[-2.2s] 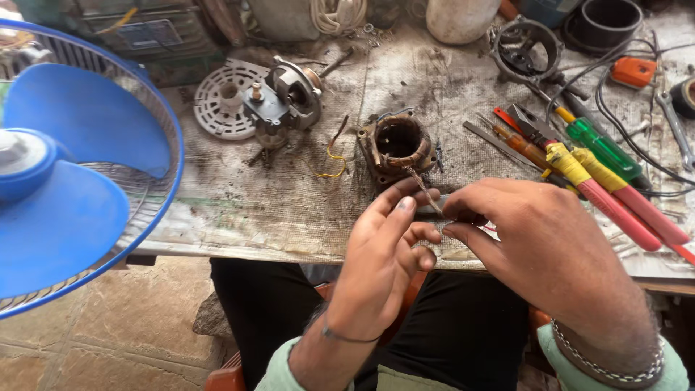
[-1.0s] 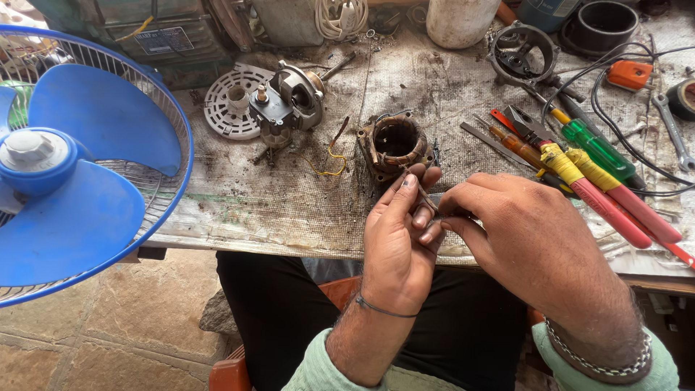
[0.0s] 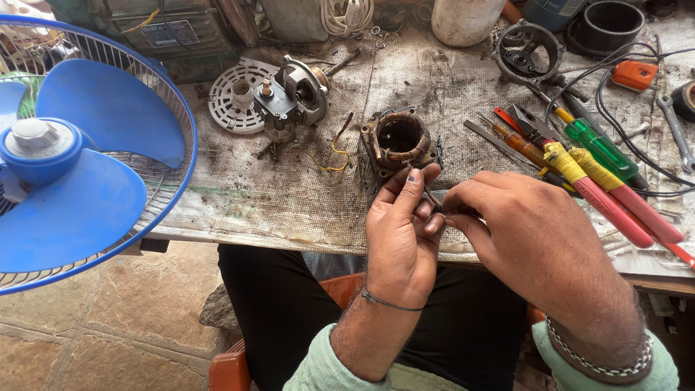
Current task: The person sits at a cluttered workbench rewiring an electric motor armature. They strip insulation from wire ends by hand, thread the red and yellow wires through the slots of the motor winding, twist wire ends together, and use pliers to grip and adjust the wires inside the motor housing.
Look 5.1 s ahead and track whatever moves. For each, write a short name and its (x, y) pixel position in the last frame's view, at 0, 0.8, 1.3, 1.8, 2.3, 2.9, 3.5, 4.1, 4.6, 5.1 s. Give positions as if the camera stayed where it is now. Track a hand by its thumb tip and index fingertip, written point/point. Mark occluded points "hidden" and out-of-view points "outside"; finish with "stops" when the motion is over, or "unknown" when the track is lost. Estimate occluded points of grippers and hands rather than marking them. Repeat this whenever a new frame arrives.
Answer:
red sleeved lead wire: (433, 199) (392, 219) (421, 266) (370, 249) (333, 252) (220, 230) (223, 180) (148, 183) (177, 112) (236, 85)
left hand: (412, 175)/(414, 170) (371, 186)/(372, 182) (386, 223)/(402, 223) (341, 207)/(355, 206) (303, 208)/(324, 209) (182, 186)/(207, 183) (184, 138)/(206, 134) (119, 149)/(136, 151) (162, 86)/(175, 87) (222, 61)/(238, 62)
right hand: (446, 222)/(454, 206) (401, 241)/(406, 221) (445, 308)/(450, 281) (401, 290)/(403, 263) (361, 282)/(366, 257) (242, 271)/(260, 250) (247, 221)/(271, 208) (162, 213)/(181, 203) (182, 130)/(193, 126) (241, 93)/(254, 90)

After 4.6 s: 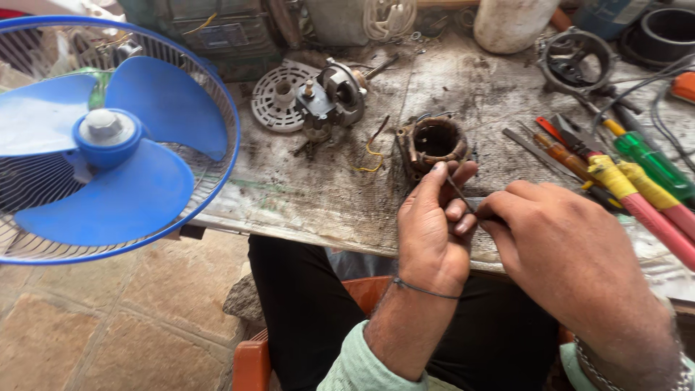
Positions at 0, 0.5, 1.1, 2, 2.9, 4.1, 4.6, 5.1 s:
red sleeved lead wire: (463, 199) (504, 166) (460, 174) (452, 182) (446, 179) (443, 185) (440, 201) (430, 211)
left hand: (435, 167)/(449, 168) (489, 140)/(498, 139) (443, 152)/(455, 150) (434, 163)/(442, 160) (428, 158)/(435, 158) (429, 166)/(436, 163) (422, 181)/(432, 181) (415, 194)/(424, 192)
right hand: (489, 226)/(493, 219) (520, 178)/(526, 173) (477, 191)/(483, 186) (463, 197)/(470, 193) (457, 193)/(464, 190) (451, 199)/(460, 193) (447, 216)/(456, 210) (443, 228)/(447, 224)

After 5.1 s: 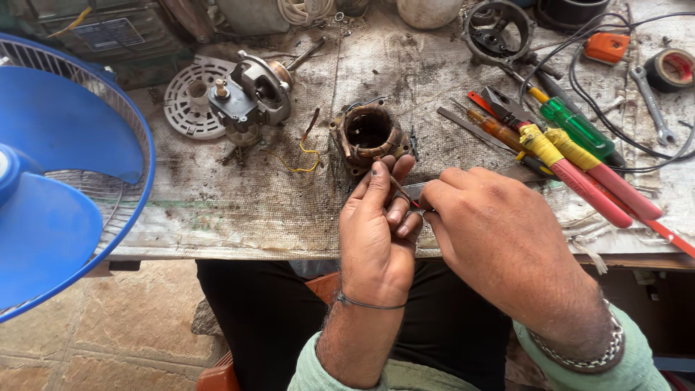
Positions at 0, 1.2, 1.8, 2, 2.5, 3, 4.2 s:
motor stator with windings: (367, 136) (367, 136) (367, 136) (367, 136) (367, 136) (418, 179) outside
red sleeved lead wire: (404, 192) (398, 212) (373, 220) (370, 222) (379, 226) (437, 253) outside
left hand: (373, 168)/(388, 162) (365, 188)/(381, 182) (334, 220)/(350, 200) (333, 243)/(322, 218) (366, 229)/(366, 212) (391, 231)/(388, 213) unknown
right hand: (432, 221)/(437, 211) (425, 246)/(430, 232) (406, 256)/(409, 238) (399, 249)/(407, 234) (394, 241)/(400, 220) (531, 244)/(608, 188) outside

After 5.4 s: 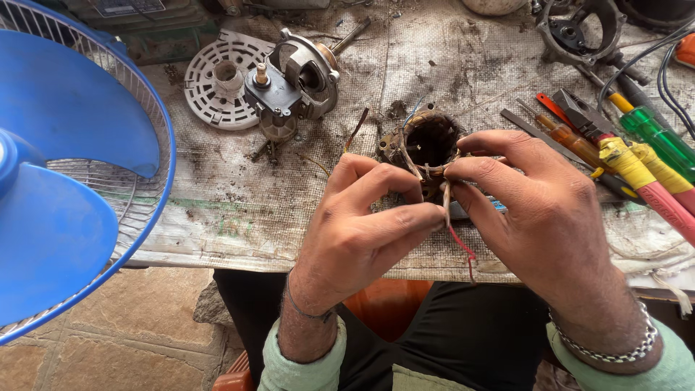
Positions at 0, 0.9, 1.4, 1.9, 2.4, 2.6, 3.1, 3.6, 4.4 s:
motor stator with windings: (428, 150) (511, 236) (517, 252) (560, 286) (615, 331) (638, 352) (657, 367) (611, 317) (603, 290)
red sleeved lead wire: (451, 228) (474, 255) (433, 195) (488, 195) (481, 224) (480, 240) (496, 252) (490, 242) (458, 216)
grey utility knife with blue label: (494, 205) (494, 205) (494, 205) (494, 205) (494, 205) (494, 205) (494, 205) (494, 205) (585, 283)
left hand: (434, 230)/(441, 211) (464, 261)/(454, 238) (446, 244)/(438, 250) (512, 297)/(498, 272) (537, 329)/(552, 304) (540, 356)/(569, 322) (527, 374)/(591, 343) (532, 348)/(592, 321) (495, 312)/(549, 285)
right hand: (452, 191)/(451, 164) (524, 264)/(540, 240) (512, 278)/(531, 256) (533, 288)/(551, 269) (572, 340)/(593, 322) (598, 355)/(615, 341) (608, 366)/(669, 339) (536, 356)/(657, 207) (653, 340)/(634, 273)

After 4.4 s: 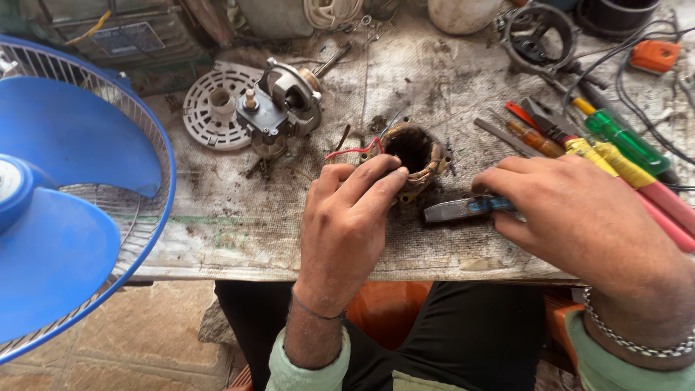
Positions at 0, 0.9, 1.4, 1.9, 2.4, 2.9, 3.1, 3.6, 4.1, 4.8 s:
motor stator with windings: (413, 159) (335, 132) (314, 134) (352, 141) (355, 141) (358, 139) (359, 135) stops
red sleeved lead wire: (366, 148) (283, 123) (261, 153) (314, 163) (335, 180) (345, 186) (337, 175) (370, 184) (328, 146) (325, 112)
grey utility knife with blue label: (480, 206) (477, 183) (562, 144) stops
amber tester screwdriver: (534, 139) (481, 136) (506, 110) stops
thin flat metal blade: (508, 139) (450, 153) (487, 87) stops
left hand: (385, 197)/(401, 169) (314, 173)/(333, 138) (302, 193)/(319, 142) (346, 199)/(361, 149) (358, 191)/(366, 169) (374, 196)/(374, 165) (365, 203)/(371, 167) (338, 194)/(325, 129) (322, 144)/(318, 126) (340, 160)/(335, 137)
right hand: (499, 222)/(488, 183) (478, 192)/(477, 151) (336, 199)/(349, 80) (401, 201)/(391, 69) (392, 187)/(397, 142) (401, 189)/(403, 164) (388, 195)/(385, 163) (400, 185)/(385, 161) (404, 180)/(374, 157) (389, 188)/(374, 159)

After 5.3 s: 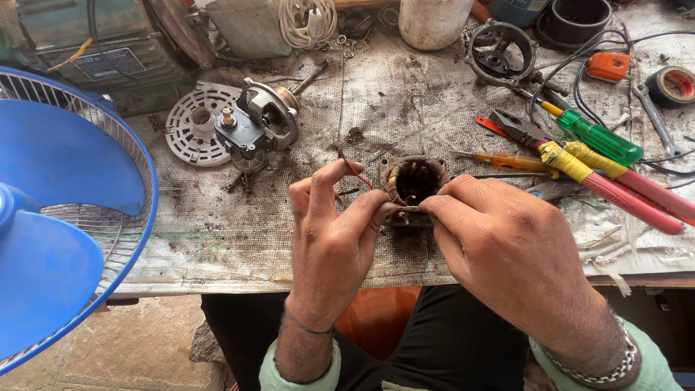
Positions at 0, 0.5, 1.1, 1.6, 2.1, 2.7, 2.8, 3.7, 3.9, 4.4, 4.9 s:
motor stator with windings: (414, 191) (411, 193) (414, 193) (418, 194) (419, 192) (422, 195) (422, 195) (419, 199) stops
red sleeved lead wire: (365, 179) (363, 183) (377, 187) (383, 187) (388, 186) (390, 189) (389, 189) (385, 195) stops
yellow lead wire: (345, 193) (345, 193) (345, 193) (352, 194) (387, 248) (450, 344) (471, 334) (336, 232) (376, 245) (390, 200) (376, 208)
left hand: (393, 210)/(382, 196) (393, 211)/(382, 197) (392, 244)/(376, 233) (351, 211)/(347, 187) (358, 252)/(365, 223) (404, 299)/(431, 280) (411, 296)/(436, 274) (380, 258)/(379, 240) (410, 268)/(415, 249) (429, 241)/(416, 231) (399, 230)/(395, 211)
right hand: (437, 227)/(430, 206) (438, 227)/(422, 205) (449, 233)/(422, 211) (455, 232)/(429, 211) (458, 232)/(431, 208) (457, 234)/(433, 212) (457, 235)/(432, 213) (455, 242)/(427, 218) (438, 254)/(429, 222) (446, 258)/(433, 220) (438, 254)/(429, 221)

